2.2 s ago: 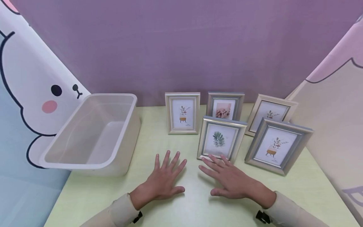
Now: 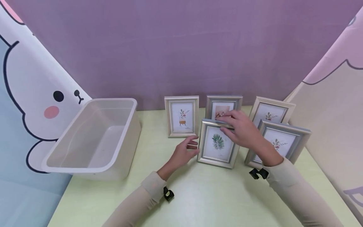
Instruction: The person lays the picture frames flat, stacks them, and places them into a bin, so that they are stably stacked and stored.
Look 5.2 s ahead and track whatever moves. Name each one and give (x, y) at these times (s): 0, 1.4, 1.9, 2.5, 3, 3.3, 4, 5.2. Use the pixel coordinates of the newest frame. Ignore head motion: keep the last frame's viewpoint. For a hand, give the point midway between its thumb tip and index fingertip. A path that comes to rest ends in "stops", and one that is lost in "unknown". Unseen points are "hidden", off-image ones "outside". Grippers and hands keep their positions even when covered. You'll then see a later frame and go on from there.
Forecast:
champagne picture frame with green leaf print: (218, 143) (215, 141) (207, 146) (198, 150) (196, 151) (197, 147) stops
left hand: (199, 144) (193, 140) (188, 136) (184, 132) (185, 132) (182, 129) (168, 129) (170, 132)
right hand: (218, 124) (222, 123) (220, 129) (219, 137) (219, 142) stops

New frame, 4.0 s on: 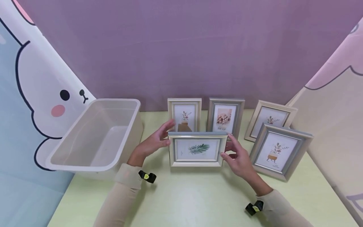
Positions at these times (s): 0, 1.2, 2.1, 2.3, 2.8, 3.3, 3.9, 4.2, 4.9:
champagne picture frame with green leaf print: (197, 149) (198, 148) (194, 160) (194, 163) (194, 168) stops
left hand: (171, 130) (173, 133) (171, 142) (171, 145) (173, 152) (173, 153) (173, 154) (172, 150) (194, 144)
right hand: (224, 145) (224, 144) (216, 149) (215, 153) (214, 158) (214, 159) (213, 160) (214, 160) (226, 153)

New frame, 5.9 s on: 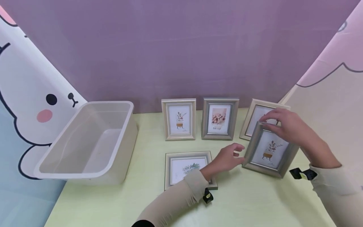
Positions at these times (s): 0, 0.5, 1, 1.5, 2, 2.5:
silver picture frame with potted plant print: (271, 149) (271, 150) (271, 149) (270, 149) (262, 145) (250, 145)
left hand: (245, 154) (251, 152) (249, 151) (249, 150) (240, 145) (229, 141)

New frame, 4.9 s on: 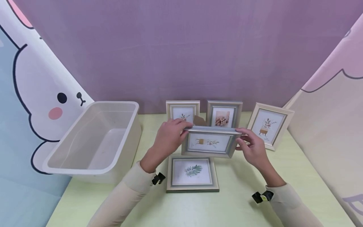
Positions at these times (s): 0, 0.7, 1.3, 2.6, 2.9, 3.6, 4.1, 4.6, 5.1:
silver picture frame with potted plant print: (209, 143) (206, 144) (205, 146) (203, 146) (201, 147) (193, 156) (192, 163) (192, 166) (192, 169)
left hand: (189, 129) (183, 126) (182, 124) (178, 132) (176, 132) (169, 137) (170, 144) (169, 148) (171, 151)
right hand: (236, 136) (234, 137) (233, 138) (230, 138) (227, 137) (216, 140) (213, 146) (212, 149) (212, 152)

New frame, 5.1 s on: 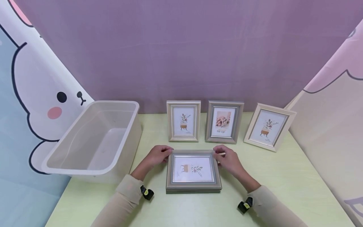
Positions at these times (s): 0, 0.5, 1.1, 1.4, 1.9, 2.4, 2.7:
left hand: (171, 151) (171, 152) (170, 150) (166, 141) (163, 125) (166, 122) (168, 123)
right hand: (213, 153) (213, 153) (213, 151) (212, 141) (197, 121) (180, 104) (176, 103)

